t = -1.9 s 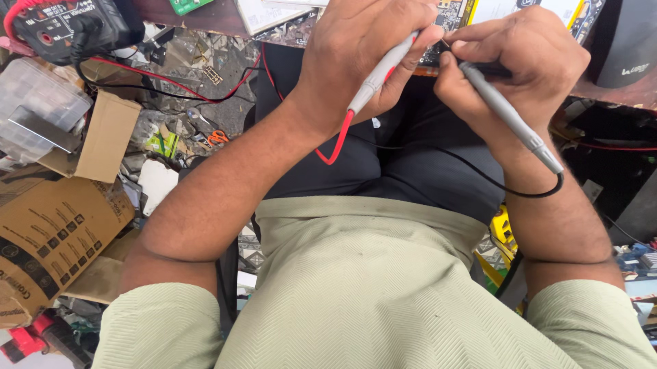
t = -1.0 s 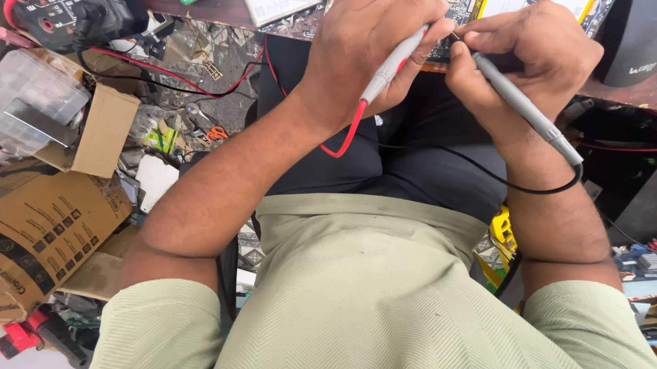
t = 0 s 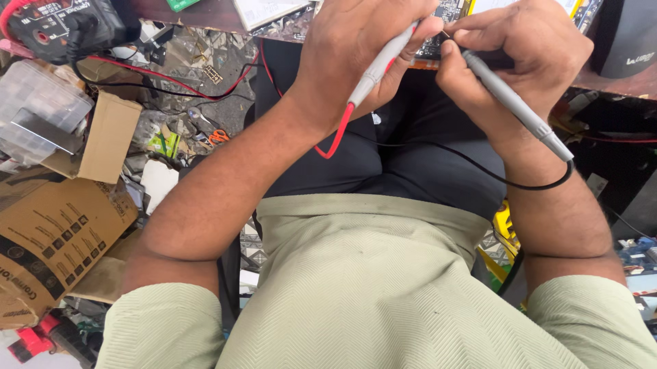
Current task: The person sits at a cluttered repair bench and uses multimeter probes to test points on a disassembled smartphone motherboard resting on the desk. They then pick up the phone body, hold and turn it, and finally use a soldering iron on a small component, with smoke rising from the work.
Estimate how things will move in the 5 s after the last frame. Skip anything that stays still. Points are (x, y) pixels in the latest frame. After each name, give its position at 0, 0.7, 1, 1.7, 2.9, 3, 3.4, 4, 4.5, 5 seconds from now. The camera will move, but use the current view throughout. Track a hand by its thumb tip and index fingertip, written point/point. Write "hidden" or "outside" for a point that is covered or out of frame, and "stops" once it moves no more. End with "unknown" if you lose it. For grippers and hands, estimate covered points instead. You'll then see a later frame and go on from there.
grey multimeter probe with red lead: (381, 65) (385, 62) (385, 59) (394, 54) (383, 61) (383, 63) (386, 59) (396, 54) (383, 60) (373, 67)
grey multimeter probe with black lead: (511, 100) (508, 105) (506, 105) (511, 100) (506, 103) (506, 103) (501, 105) (506, 103) (498, 107) (497, 110)
right hand: (462, 48)/(474, 49) (464, 50)/(475, 48) (459, 46)/(474, 47) (464, 50)/(480, 52) (460, 51)/(475, 51) (457, 49)/(474, 51) (456, 48)/(473, 50) (458, 50)/(472, 54) (455, 51)/(468, 55) (448, 49)/(464, 54)

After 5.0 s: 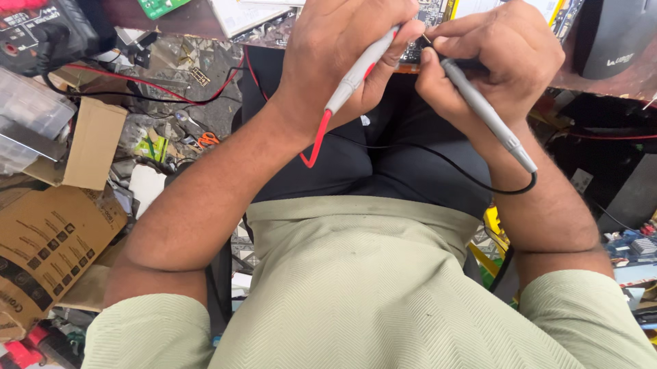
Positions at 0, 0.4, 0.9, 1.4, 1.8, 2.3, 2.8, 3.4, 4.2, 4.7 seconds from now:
grey multimeter probe with red lead: (360, 70) (360, 71) (363, 70) (370, 74) (376, 77) (386, 77) (386, 73) (390, 71) (393, 63) (376, 71)
grey multimeter probe with black lead: (485, 111) (529, 98) (594, 14) (570, 8) (565, 5) (567, 1) hidden hidden hidden hidden
left hand: (413, 30)/(408, 12) (413, 25)/(409, 4) (406, 24)/(407, 1) (409, 24)/outside (410, 25)/outside (416, 27)/outside (419, 30)/outside (419, 29)/(421, 4) (430, 29)/outside (419, 29)/(409, 20)
right hand: (435, 50)/(451, 55) (469, 40)/(482, 41) (503, 9)/outside (491, 25)/outside (479, 12)/outside (486, 9)/outside (500, 13)/outside (501, 15)/outside (500, 10)/outside (489, 13)/outside

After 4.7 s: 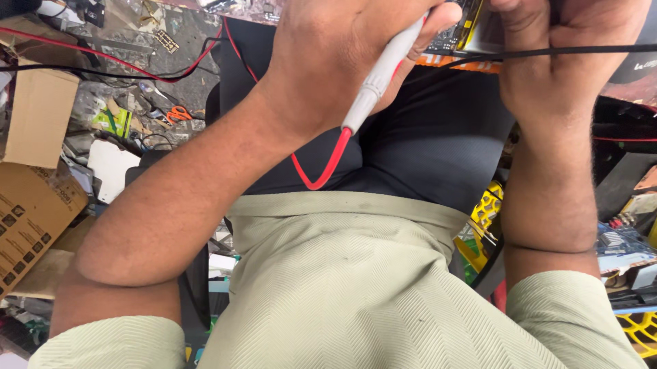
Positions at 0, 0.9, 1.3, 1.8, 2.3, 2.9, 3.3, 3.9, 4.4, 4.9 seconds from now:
grey multimeter probe with red lead: (385, 68) (389, 70) (392, 68) (407, 54) (381, 61) (372, 67) (376, 66) (380, 66) (387, 62) (409, 47)
left hand: (440, 21)/(429, 9) (445, 17)/(422, 18) (445, 20)/(432, 12) (456, 17)/outside (432, 20)/outside (422, 25)/outside (430, 22)/outside (435, 21)/outside (441, 18)/(425, 12) (460, 10)/outside
right hand: (509, 4)/outside outside (520, 8)/outside outside (496, 11)/outside (499, 16)/outside (494, 13)/outside (496, 19)/outside (503, 23)/outside outside

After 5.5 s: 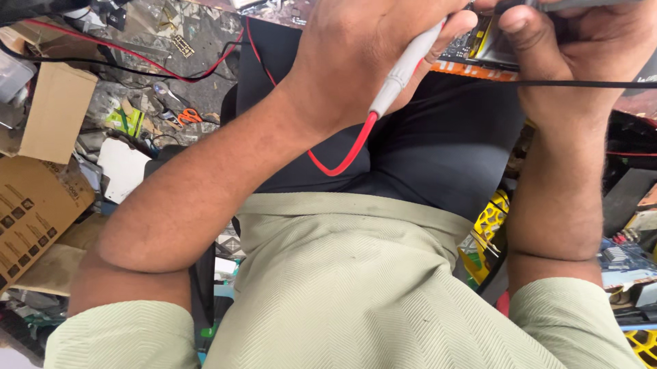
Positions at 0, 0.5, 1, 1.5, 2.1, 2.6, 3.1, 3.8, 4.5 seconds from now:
grey multimeter probe with red lead: (407, 65) (402, 73) (408, 122) (413, 75) outside outside outside (426, 47) (428, 56)
grey multimeter probe with black lead: (573, 3) (571, 4) (570, 4) (571, 36) (571, 55) (601, 21) (599, 44) (584, 43) (580, 34)
left hand: (456, 25)/(465, 5) (457, 26)/(450, 15) (437, 38)/(451, 13) (440, 6)/outside outside outside outside outside outside
right hand: (517, 29)/outside (522, 30)/outside (543, 22)/(531, 22) (549, 27)/(534, 30) (559, 43)/(540, 43) (575, 34)/(555, 33) (586, 37)/(562, 36) (591, 33)/(564, 32) (594, 28)/(563, 26)

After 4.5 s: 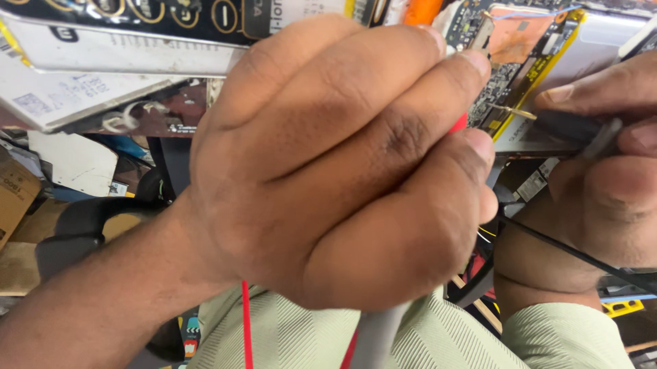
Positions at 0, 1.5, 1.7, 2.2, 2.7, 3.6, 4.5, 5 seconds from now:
grey multimeter probe with red lead: (380, 326) (404, 223) (383, 241) (350, 249) (351, 264) (397, 229) (366, 250) (359, 256)
grey multimeter probe with black lead: (604, 138) (555, 42) (625, 94) (646, 118) (645, 120) (544, 38) outside outside
left hand: (398, 175)/(418, 147) (485, 180)/(471, 155) (459, 191)/(464, 186) (423, 192)/(440, 192) (424, 202)/(438, 200) (478, 192)/(466, 180) (445, 190)/(459, 199) (433, 186)/(444, 187)
right hand: (626, 149)/(582, 109) (558, 42)/(546, 24) (559, 76)/(570, 58) (551, 114)/(578, 96) (556, 113)/(574, 94) (560, 64)/(551, 57) (552, 133)/(604, 118) (558, 138)/(608, 123)

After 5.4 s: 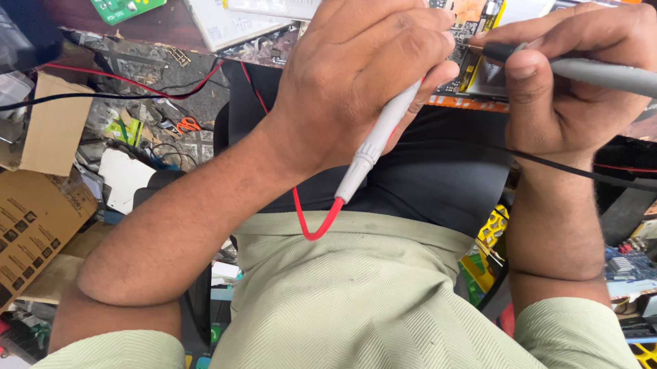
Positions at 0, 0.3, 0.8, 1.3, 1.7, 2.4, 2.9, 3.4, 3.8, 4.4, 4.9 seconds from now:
grey multimeter probe with red lead: (380, 134) (380, 135) (397, 124) (382, 128) (378, 130) (380, 130) (397, 119) (380, 123) (374, 127) (369, 134) (372, 133)
grey multimeter probe with black lead: (595, 73) (596, 74) (576, 64) (599, 71) (597, 73) (597, 73) (578, 62) (594, 75) (590, 82) (583, 82) (582, 80)
left hand: (431, 73)/(429, 58) (432, 73)/(435, 54) (446, 72)/(443, 43) (441, 68)/(437, 49) (429, 68)/(434, 52) (435, 67)/(437, 52) (452, 71)/(442, 40) (436, 70)/(433, 55) (435, 69)/(436, 48) (424, 74)/(428, 53) (425, 76)/(432, 53)
right hand: (519, 62)/(553, 60) (519, 62)/(554, 59) (515, 55)/(546, 54) (520, 56)/(552, 54) (525, 59)/(558, 56) (526, 57)/(557, 54) (524, 50)/(550, 51) (519, 59)/(551, 52) (516, 67)/(553, 57) (512, 78)/(548, 67) (509, 76)/(546, 64)

